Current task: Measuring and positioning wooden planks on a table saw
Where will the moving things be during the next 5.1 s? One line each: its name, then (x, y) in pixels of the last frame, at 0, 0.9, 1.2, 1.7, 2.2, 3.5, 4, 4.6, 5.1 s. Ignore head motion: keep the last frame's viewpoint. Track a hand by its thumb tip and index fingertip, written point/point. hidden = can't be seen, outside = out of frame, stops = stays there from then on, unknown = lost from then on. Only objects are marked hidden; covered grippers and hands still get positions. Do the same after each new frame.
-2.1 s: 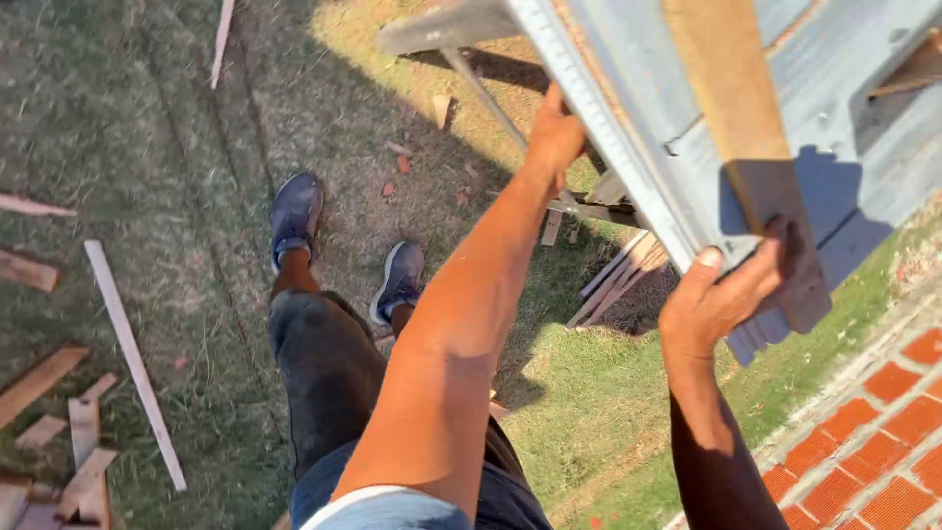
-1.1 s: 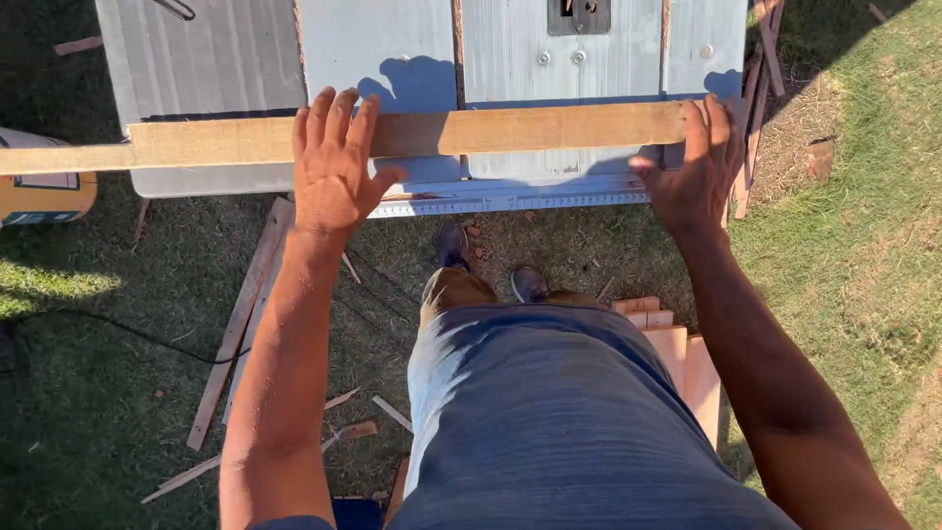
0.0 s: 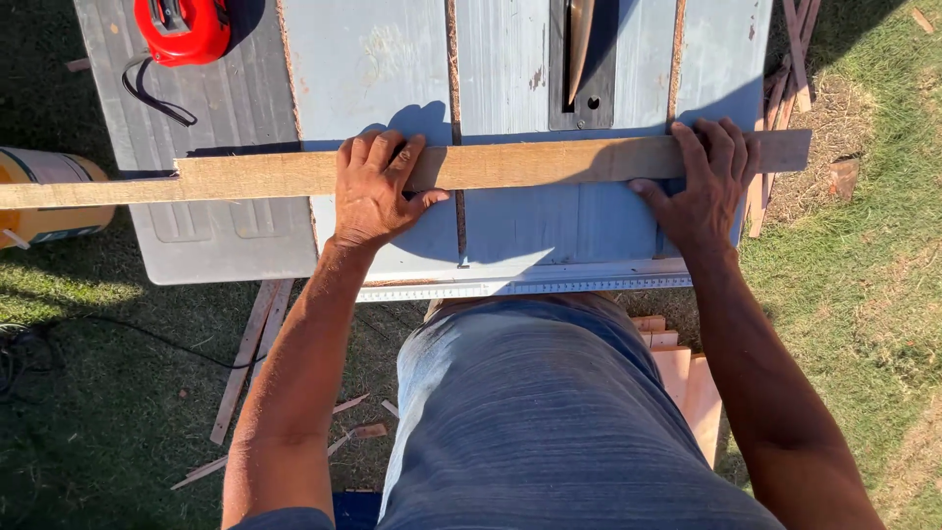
long notched wooden plank: (397, 168) (407, 140) (407, 135) (401, 126) (396, 121) (393, 91) (262, 105) (349, 212) (347, 204)
short wooden piece with a knot: hidden hidden hidden hidden hidden hidden (720, 101) (549, 269) (546, 255)
left hand: (449, 196)/(421, 139) (439, 168)/(404, 106) (440, 165)/(405, 102) (437, 157)/(403, 93) (435, 150)/(400, 88) (433, 122)/(399, 60) (427, 129)/(390, 69) (481, 242)/(461, 175) (441, 289)/(441, 244)
right hand: (622, 183)/(674, 121) (639, 154)/(691, 96) (640, 150)/(693, 91) (640, 143)/(693, 82) (640, 137)/(692, 77) (641, 112)/(695, 50) (662, 126)/(715, 67) (515, 295)/(532, 249) (618, 269)/(671, 230)

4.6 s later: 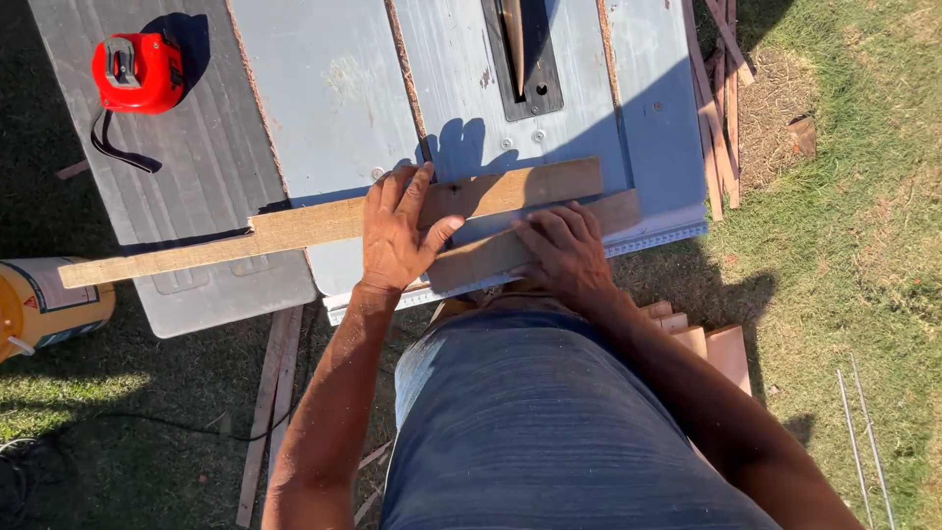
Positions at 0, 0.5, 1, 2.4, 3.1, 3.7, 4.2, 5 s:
long notched wooden plank: (336, 222) (333, 218) (331, 222) (388, 213) (472, 202) (504, 150) (492, 129) (488, 121)
short wooden piece with a knot: (533, 240) (528, 230) (493, 195) (504, 190) (620, 168) (656, 105) (645, 81) (644, 68)
left hand: (462, 222)/(431, 166) (436, 284)/(427, 239) (406, 244)/(388, 190) (399, 234)/(391, 186) (518, 219)/(515, 170) (438, 188)/(411, 146) (425, 164)/(400, 124) (421, 154)/(396, 117)
right hand: (506, 272)/(513, 225) (599, 230)/(637, 180) (582, 195)/(620, 144) (576, 197)/(571, 144) (580, 206)/(572, 151) (616, 142)/(610, 91) (606, 120)/(597, 64) (604, 110)/(595, 53)

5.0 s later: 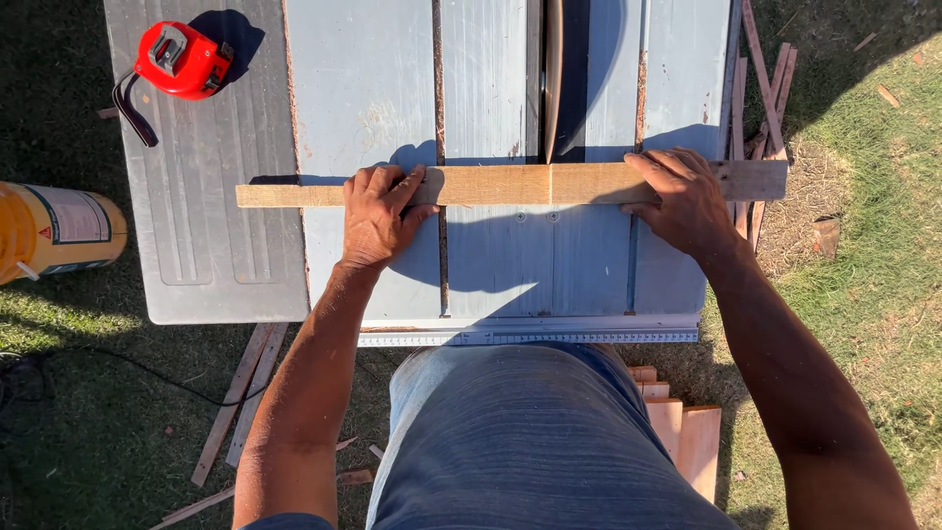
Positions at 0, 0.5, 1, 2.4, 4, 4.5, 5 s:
long notched wooden plank: (511, 185) (512, 180) (508, 193) (449, 284) (449, 284) (482, 306) (486, 303)
short wooden piece with a knot: (670, 181) (669, 176) (667, 187) (277, 145) (261, 135) stops
red tape measure: (183, 60) (183, 60) (183, 60) (183, 60) (385, 517) hidden hidden
left hand: (437, 210)/(422, 169) (437, 203)/(421, 165) (436, 214)/(420, 174) (220, 215)/(172, 168) (371, 505)/(396, 485) unknown
right hand: (624, 208)/(626, 155) (619, 201)/(626, 151) (619, 212)/(622, 162) (692, 287)/(731, 258) (725, 355)/(738, 338) (749, 247)/(763, 220) (728, 243)/(748, 212)

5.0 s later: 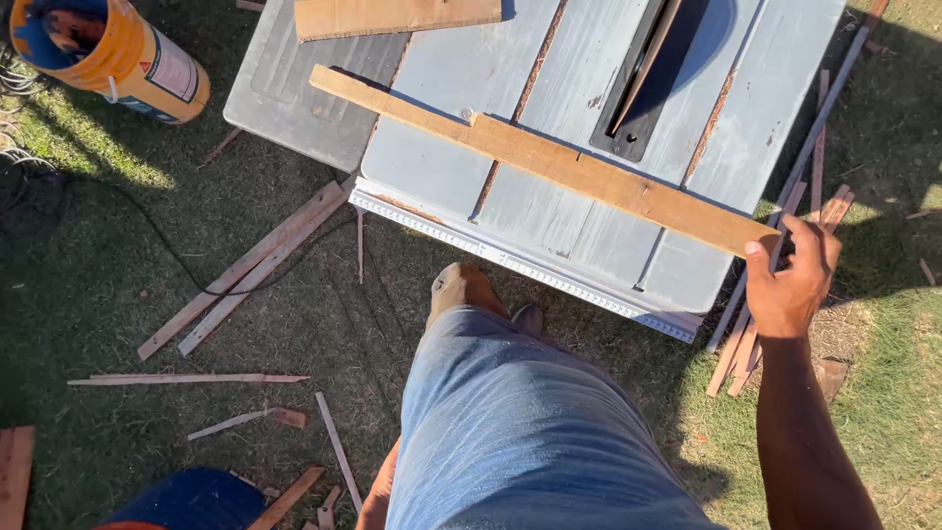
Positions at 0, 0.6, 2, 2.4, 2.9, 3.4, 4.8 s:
long notched wooden plank: (545, 159) (532, 132) (581, 108) (583, 104) (587, 96) (496, 69) outside
left hand: (462, 520)/(459, 504) (411, 187)/(394, 143) (514, 112)/(507, 84) (516, 107)/(510, 80) (519, 102)/(513, 72) (524, 94)/(518, 67) outside
right hand: (756, 249)/(786, 219) (673, 232)/(719, 198) (719, 197)/(768, 171) (723, 191)/(769, 163) (731, 188)/(771, 154) (734, 179)/(780, 148) (554, 354)/(578, 351)

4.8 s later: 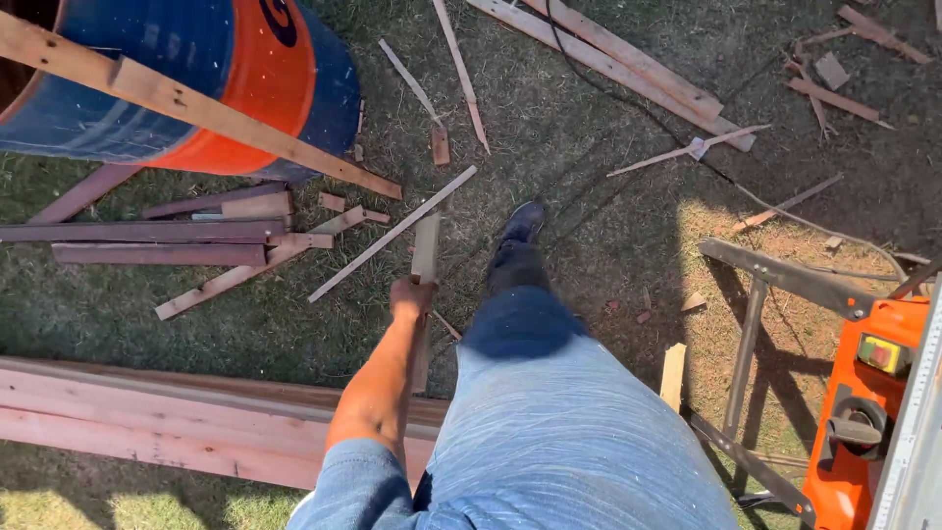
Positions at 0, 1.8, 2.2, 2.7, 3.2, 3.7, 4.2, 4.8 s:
long reddish plank with angled tip: (199, 110) (193, 75) (170, 91) (212, 121) (552, 291) (783, 329) outside outside
left hand: (441, 285)/(425, 281) (150, 64)/(120, 36) (180, 110)/(183, 79) (198, 131)/(219, 116) (543, 347)/(610, 341) outside outside outside
right hand: (744, 488)/(750, 506) (667, 208)/(674, 182) (606, 281)/(627, 262) (627, 389)/(651, 376) (598, 395)/(662, 365) (774, 521)/outside outside outside

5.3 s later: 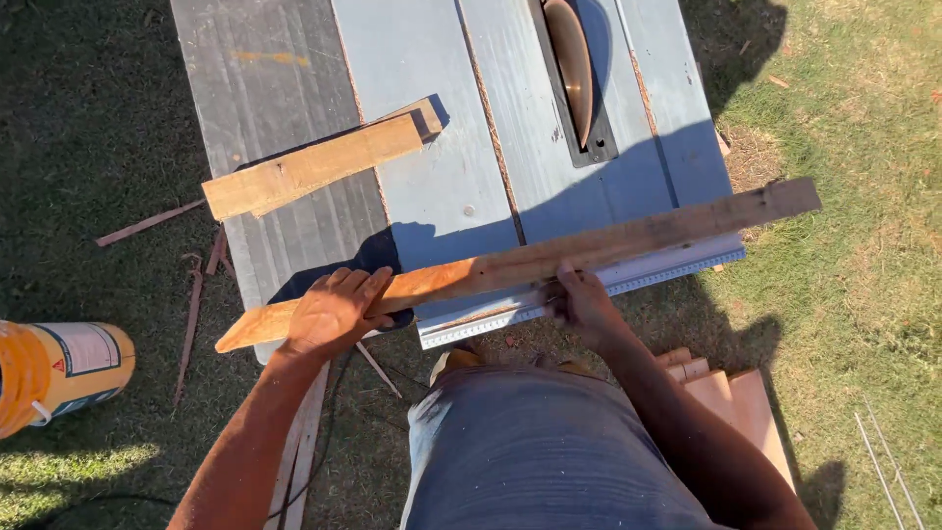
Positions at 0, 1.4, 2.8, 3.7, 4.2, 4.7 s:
short plain wooden piece: (312, 165) (655, 259) (643, 223) (626, 225) (636, 225) (660, 215)
long reddish plank with angled tip: (523, 264) (518, 257) (624, 239) (648, 233) (647, 233) (551, 248)
left hand: (389, 323)/(390, 267) (605, 286)/(605, 229) (613, 258)/(615, 216) (615, 261)/(617, 217) (619, 257)/(622, 214) (601, 252)/(613, 212)
right hand: (568, 264)/(544, 274) (717, 269)/(724, 221) (755, 211)/(774, 185) (753, 211)/(772, 186) (757, 211)/(777, 183) (735, 220)/(727, 176)

